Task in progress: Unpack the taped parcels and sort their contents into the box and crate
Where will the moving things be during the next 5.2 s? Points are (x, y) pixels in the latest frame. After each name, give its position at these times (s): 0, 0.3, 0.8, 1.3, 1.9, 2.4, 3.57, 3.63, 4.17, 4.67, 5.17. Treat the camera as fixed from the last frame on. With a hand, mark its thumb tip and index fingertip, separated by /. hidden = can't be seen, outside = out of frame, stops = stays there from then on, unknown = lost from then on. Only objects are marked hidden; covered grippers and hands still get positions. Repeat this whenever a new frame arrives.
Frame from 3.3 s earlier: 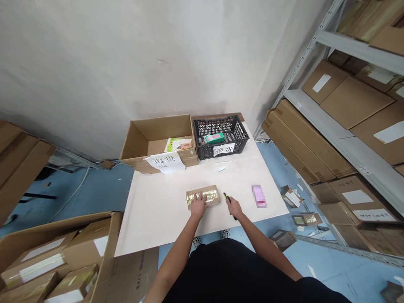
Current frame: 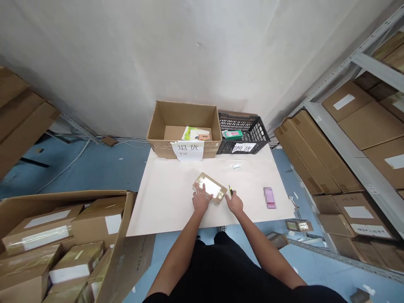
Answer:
small taped cardboard parcel: (210, 189) (219, 191) (219, 190) (218, 191) (222, 190) (229, 190) (222, 188) (223, 188) (222, 188) (221, 189) (219, 189)
yellow and black utility knife: (232, 194) (236, 180) (241, 199) (240, 200) (235, 198) (243, 180) (246, 191) (246, 194) (246, 198) (247, 189) (247, 189)
left hand: (212, 195)/(203, 184) (224, 202)/(215, 193) (220, 199)/(220, 187) (219, 199)/(220, 188) (216, 191)/(214, 183) (219, 199)/(224, 188) (225, 196)/(224, 185) (225, 196)/(224, 185) (218, 189)/(212, 182) (220, 192)/(211, 191) (210, 191)/(210, 198)
right hand: (227, 194)/(231, 195) (228, 187)/(235, 183) (240, 192)/(239, 195) (237, 194)/(238, 197) (232, 194)/(235, 195) (236, 182)/(241, 182) (241, 188)/(243, 191) (242, 190)/(244, 193) (249, 193)/(248, 197) (223, 190)/(228, 181) (220, 192)/(227, 178)

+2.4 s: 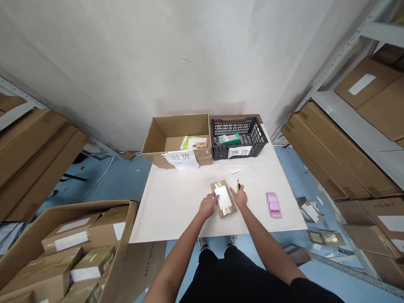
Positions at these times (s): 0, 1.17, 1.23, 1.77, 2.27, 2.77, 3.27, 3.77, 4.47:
small taped cardboard parcel: (223, 198) (218, 196) (218, 196) (217, 196) (215, 196) (213, 197) (217, 197) (215, 199) (190, 195)
yellow and black utility knife: (239, 187) (242, 199) (243, 201) (246, 206) (247, 196) stops
white foam wrapping sheet: hidden hidden hidden hidden hidden (214, 196) (214, 196) (214, 196) (179, 193)
left hand: (212, 208)/(218, 196) (220, 204)/(219, 192) (220, 204)/(219, 193) (212, 197)/(206, 190) (213, 200)/(205, 198) (203, 199)/(204, 206) (210, 204)/(213, 203) (212, 221)/(212, 213) (184, 215)/(186, 215)
right hand: (230, 189)/(236, 189) (236, 195)/(238, 198) (237, 197)/(239, 200) (247, 201)/(247, 204) (217, 197)/(224, 188) (214, 200)/(222, 185) (229, 199)/(225, 190) (223, 190)/(219, 179) (188, 201)/(188, 193)

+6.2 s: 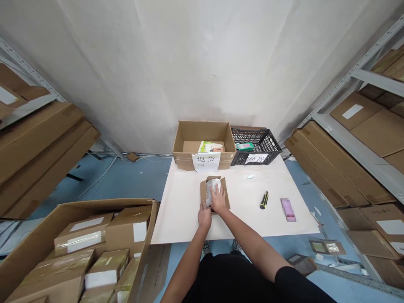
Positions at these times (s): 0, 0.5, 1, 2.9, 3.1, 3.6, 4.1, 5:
small taped cardboard parcel: (214, 194) (210, 193) (188, 190) (186, 194) stops
blue, yellow and white book: hidden (214, 184) (221, 194) (229, 195) (228, 193) (237, 180) (236, 170) (234, 159)
left hand: (210, 212)/(211, 208) (206, 211)/(208, 210) (186, 209)/(186, 207) (234, 213)/(232, 201) (233, 204)/(230, 196) (235, 185)/(233, 176) (238, 177)/(236, 168) (260, 172)/(252, 160)
right hand: (211, 202)/(211, 186) (216, 200)/(212, 182) (229, 200)/(233, 185) (238, 195)/(240, 194) (237, 191)/(240, 190) (255, 184)/(256, 181) (248, 182)/(247, 169) (262, 180)/(255, 165)

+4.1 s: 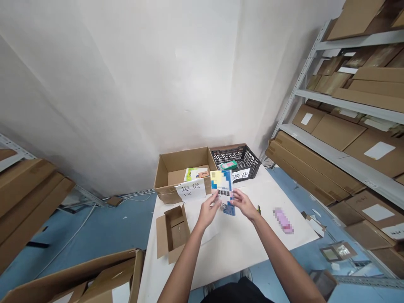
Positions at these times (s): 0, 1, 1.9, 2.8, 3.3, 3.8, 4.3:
small taped cardboard parcel: (174, 232) (174, 232) (174, 232) (174, 232) (174, 232) (190, 239) (215, 214)
blue, yellow and white book: (223, 191) (220, 181) (202, 162) (198, 172) stops
white foam wrapping sheet: (211, 229) (211, 229) (211, 229) (212, 229) (210, 220) (187, 232) (212, 214)
left hand: (220, 201)/(218, 191) (238, 191)/(229, 181) (192, 162)/(185, 158) (216, 240)/(211, 230) (194, 233)/(194, 225) (192, 265)/(193, 256) (213, 240)/(216, 237)
right hand: (230, 203)/(227, 190) (241, 199)/(232, 185) (214, 158)/(216, 156) (225, 240)/(220, 233) (215, 214)/(215, 209) (181, 247)/(179, 245) (219, 244)/(217, 234)

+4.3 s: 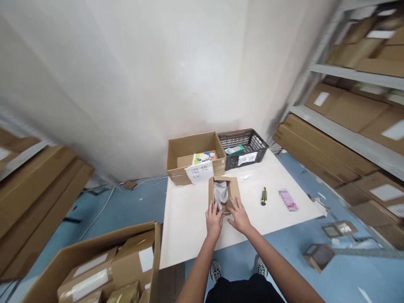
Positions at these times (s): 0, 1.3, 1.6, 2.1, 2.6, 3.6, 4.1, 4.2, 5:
small taped cardboard parcel: (223, 194) (334, 263) stops
small taped parcel with white label: outside outside outside outside outside outside outside outside (225, 199)
left hand: (223, 214)/(226, 212) (348, 218)/(359, 214) (296, 204)/(300, 195) (180, 248)/(176, 233) outside outside outside outside (228, 220)/(225, 207)
right hand: (229, 218)/(226, 210) (377, 239)/(381, 228) (310, 200)/(307, 188) (192, 232)/(181, 223) outside outside outside outside (236, 216)/(230, 207)

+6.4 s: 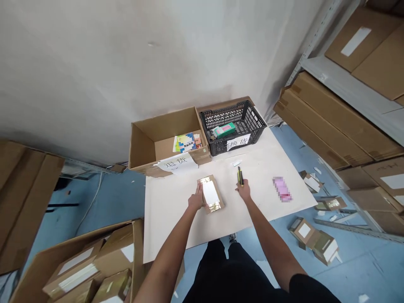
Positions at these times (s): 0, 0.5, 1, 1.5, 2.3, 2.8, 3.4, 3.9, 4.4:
yellow and black utility knife: (240, 178) (211, 185) (217, 206) (235, 196) (247, 189) (243, 191) (238, 187) (245, 177) (239, 180)
small taped parcel with white label: (211, 194) (209, 194) (207, 196) (213, 193) (221, 192) (223, 192) (224, 191) (230, 190) (223, 195)
left hand: (206, 205)/(202, 183) (209, 206)/(204, 183) (208, 205)/(204, 183) (215, 202)/(206, 185) (227, 198)/(226, 187) unknown
right hand: (238, 184)/(240, 180) (212, 191)/(211, 182) (217, 216)/(216, 205) (232, 203)/(237, 192) (244, 184)/(246, 189) (240, 187)/(243, 193) (234, 190)/(239, 189) (238, 183)/(245, 179) (239, 178)/(239, 182)

